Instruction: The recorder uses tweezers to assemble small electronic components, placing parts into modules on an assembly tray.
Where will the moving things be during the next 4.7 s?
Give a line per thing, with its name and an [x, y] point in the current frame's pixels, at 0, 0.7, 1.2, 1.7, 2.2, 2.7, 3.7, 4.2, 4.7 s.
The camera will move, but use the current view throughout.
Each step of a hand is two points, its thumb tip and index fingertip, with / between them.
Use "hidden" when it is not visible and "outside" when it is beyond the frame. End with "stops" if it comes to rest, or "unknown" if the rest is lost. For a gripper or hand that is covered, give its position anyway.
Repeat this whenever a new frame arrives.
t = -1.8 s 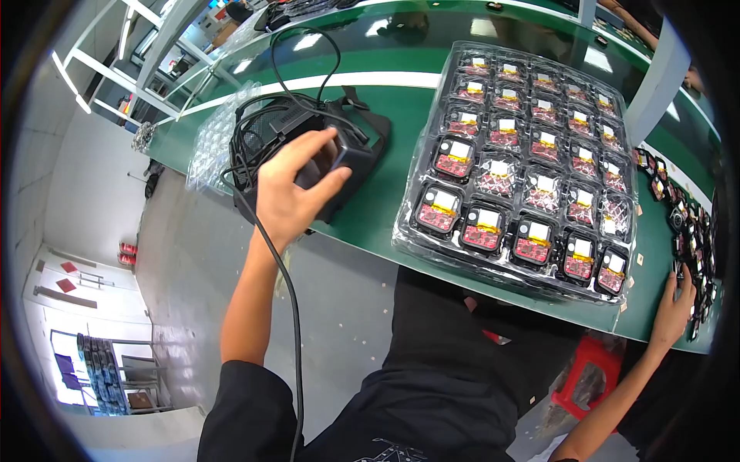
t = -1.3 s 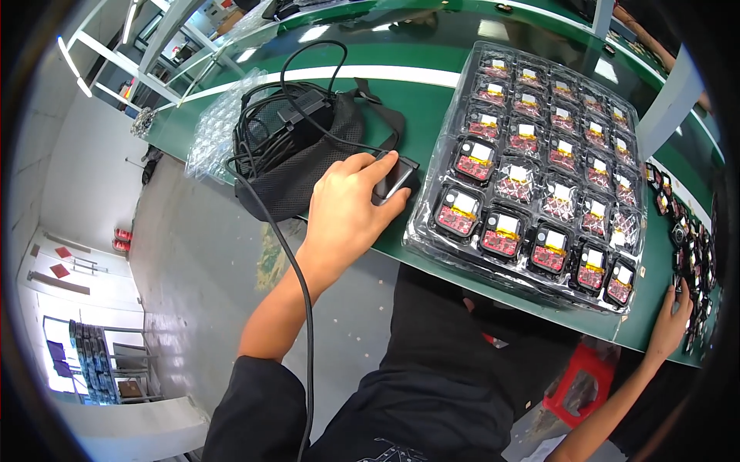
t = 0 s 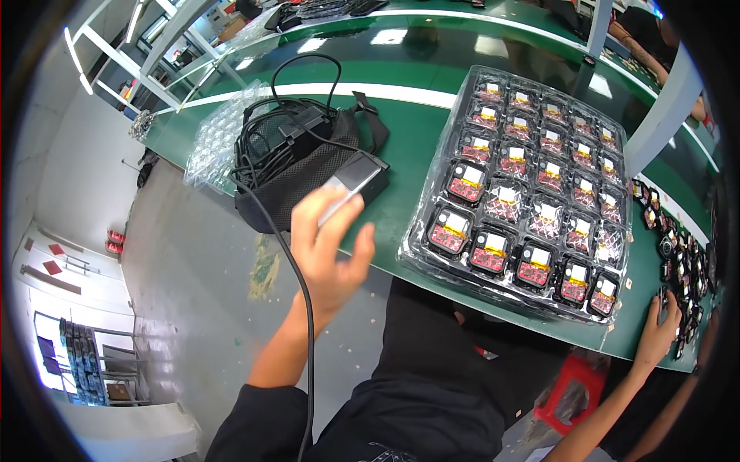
metal tweezers: [664, 303] [651, 317] [625, 329] [579, 345] [497, 360] [493, 353] [502, 345] stops
black module with red circuit board: [663, 310] [651, 326] [650, 317] [557, 376] [473, 371] [479, 359] [492, 352] stops
left hand: [364, 225]/[356, 197] [342, 223]/[307, 194] [364, 269]/[352, 257] [501, 420]/[525, 361] [475, 410]/[479, 340] [472, 402]/[475, 332] [489, 382]/[494, 325] stops
right hand: [661, 302]/[671, 295] [649, 318]/[660, 309] [655, 318]/[660, 306] [574, 371]/[572, 358] [485, 370]/[498, 353] [501, 362]/[507, 351] [503, 354]/[518, 345] stops

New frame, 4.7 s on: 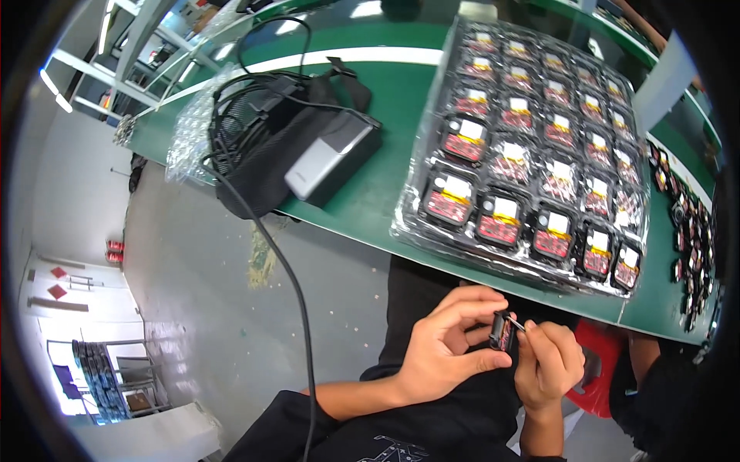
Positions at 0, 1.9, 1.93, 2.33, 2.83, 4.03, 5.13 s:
metal tweezers: [517, 325] [496, 335] [502, 339] hidden hidden hidden [561, 342]
black module with red circuit board: [502, 331] [435, 333] [431, 336] [534, 158] hidden [514, 157] [514, 157]
black module with red circuit board: hidden hidden hidden hidden hidden [659, 274] [552, 342]
left hand: [502, 362]/[503, 306] [437, 370]/[436, 299] [434, 373]/[434, 298] [524, 167]/[538, 137] [523, 163]/[518, 146] [537, 405]/[550, 405] [548, 370]/[550, 310]
right hand: [517, 331]/[530, 324] [488, 335]/[504, 322] [491, 339]/[508, 326] [571, 340]/[589, 330] [678, 278]/[689, 278] [651, 285]/[663, 285] [554, 352]/[577, 335]

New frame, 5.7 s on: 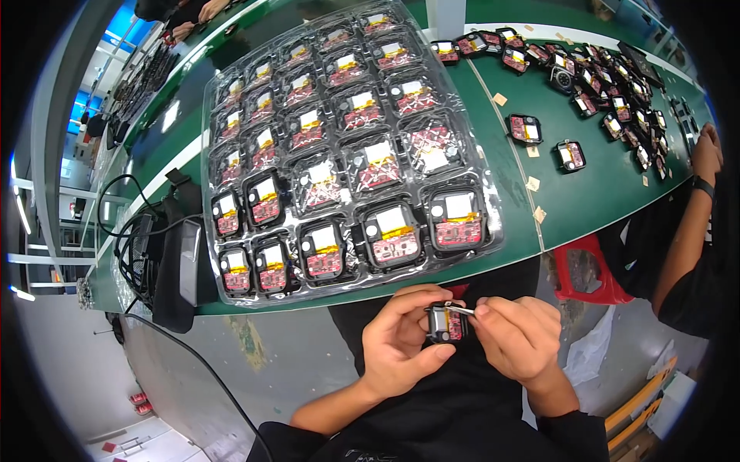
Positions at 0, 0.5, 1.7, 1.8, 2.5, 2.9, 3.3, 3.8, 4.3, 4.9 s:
metal tweezers: [461, 310] [462, 312] [456, 315] [457, 315] [465, 316] hidden hidden hidden hidden [446, 310]
black module with red circuit board: [446, 322] [445, 324] [440, 324] [441, 324] [453, 327] [403, 375] [302, 195] [329, 182] [318, 179] [318, 179]
black module with red circuit board: [570, 156] [570, 156] [570, 156] [570, 156] [570, 156] [570, 156] [570, 158] [577, 171] [488, 329] [412, 325]
left hand: [452, 354]/[439, 294] [451, 353]/[439, 295] [446, 347]/[435, 294] [446, 346]/[434, 293] [456, 349]/[444, 292] [403, 408]/[401, 336] [298, 198]/[296, 147] [314, 182]/[309, 152] [450, 361]/[451, 353] [420, 349]/[399, 291]
right hand: [481, 314]/[482, 306] [474, 318]/[482, 311] [466, 319]/[474, 312] [465, 319]/[474, 312] [474, 320]/[481, 316] [552, 268]/[552, 261] [565, 159]/[585, 147] [568, 171]/[588, 149] [480, 356]/[518, 301] [458, 320]/[457, 299]

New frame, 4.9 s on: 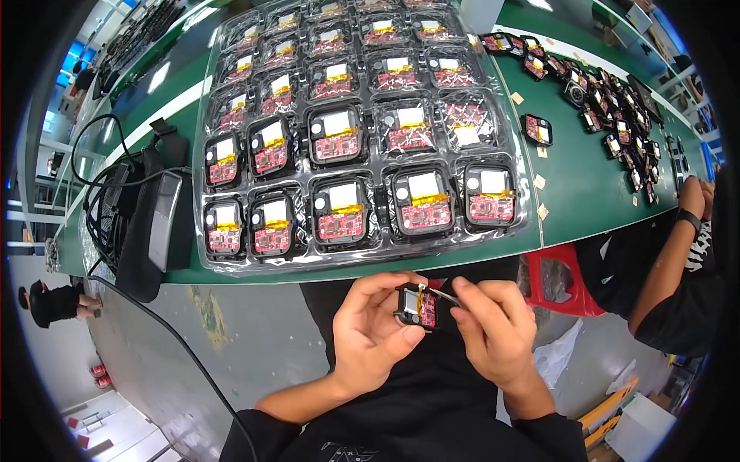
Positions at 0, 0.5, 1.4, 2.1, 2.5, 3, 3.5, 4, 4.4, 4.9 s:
metal tweezers: [444, 296] [442, 301] [444, 302] [440, 303] [439, 303] [436, 306] [435, 310] [479, 257] [509, 216] [538, 169]
black module with red circuit board: [417, 307] [425, 309] [427, 311] [420, 309] [418, 309] [416, 313] [418, 318] [414, 287] [405, 132] [407, 133]
black module with red circuit board: [536, 129] [536, 129] [536, 129] [536, 129] [536, 129] [536, 129] [536, 129] [536, 129] [530, 148] [525, 155]
left hand: [421, 334]/[398, 272] [430, 338]/[414, 279] [434, 337]/[417, 284] [429, 333]/[412, 282] [420, 330]/[407, 281] [418, 334]/[408, 285] [418, 341]/[401, 285] [398, 276]/[407, 222] [402, 125]/[400, 98] [410, 144]/[402, 104]
right hand: [453, 308]/[458, 285] [452, 312]/[463, 301] [456, 310]/[462, 303] [453, 312]/[458, 303] [452, 310]/[459, 304] [447, 313]/[455, 306] [447, 316]/[455, 307] [540, 148]/[559, 130] [519, 163]/[540, 150] [518, 168]/[541, 154]

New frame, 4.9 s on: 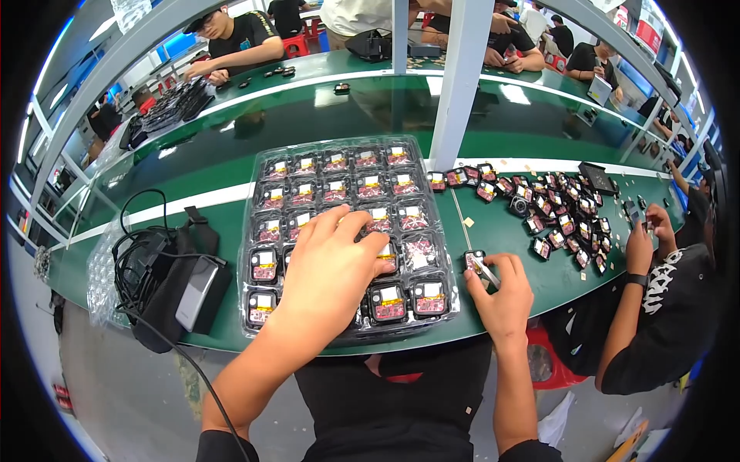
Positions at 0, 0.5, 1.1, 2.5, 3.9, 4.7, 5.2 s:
metal tweezers: [487, 273] [499, 286] hidden [428, 375] hidden hidden hidden
black module with red circuit board: [475, 263] [485, 280] [479, 346] [412, 380] [393, 386] [423, 254] [427, 256]
black module with red circuit board: [540, 247] [540, 247] [540, 247] [540, 247] [540, 247] [539, 263] [538, 263]
left hand: [386, 266]/[382, 240] [441, 404]/[446, 394] [430, 382]/[445, 363] [420, 400]/[413, 358] [405, 410]/[395, 365] [418, 245]/[418, 235] [418, 251]/[413, 246]
right hand: [471, 274]/[489, 260] [484, 291]/[505, 268] [472, 368]/[485, 342] [439, 384]/[442, 376] [532, 287]/[542, 274] [534, 261]/[546, 255] [535, 263]/[544, 255]

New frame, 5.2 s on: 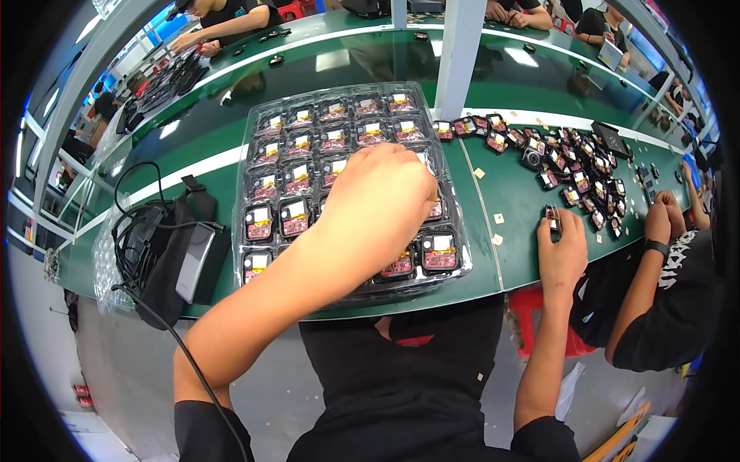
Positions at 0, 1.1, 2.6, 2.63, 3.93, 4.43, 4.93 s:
black module with red circuit board: [552, 221] [490, 291] [378, 340] [379, 339] [385, 340] [385, 343] [395, 344]
left hand: [423, 203]/[419, 198] [425, 208]/[432, 194] [384, 365]/[384, 319] [384, 365]/[385, 319] [400, 366]/[392, 320] [400, 370]/[392, 321] [405, 376]/[396, 326]
right hand: [549, 221]/[558, 213] [480, 310]/[508, 276] [419, 345]/[417, 328] [420, 345]/[418, 329] [427, 343]/[426, 334] [430, 345]/[429, 337] [429, 349]/[427, 342]

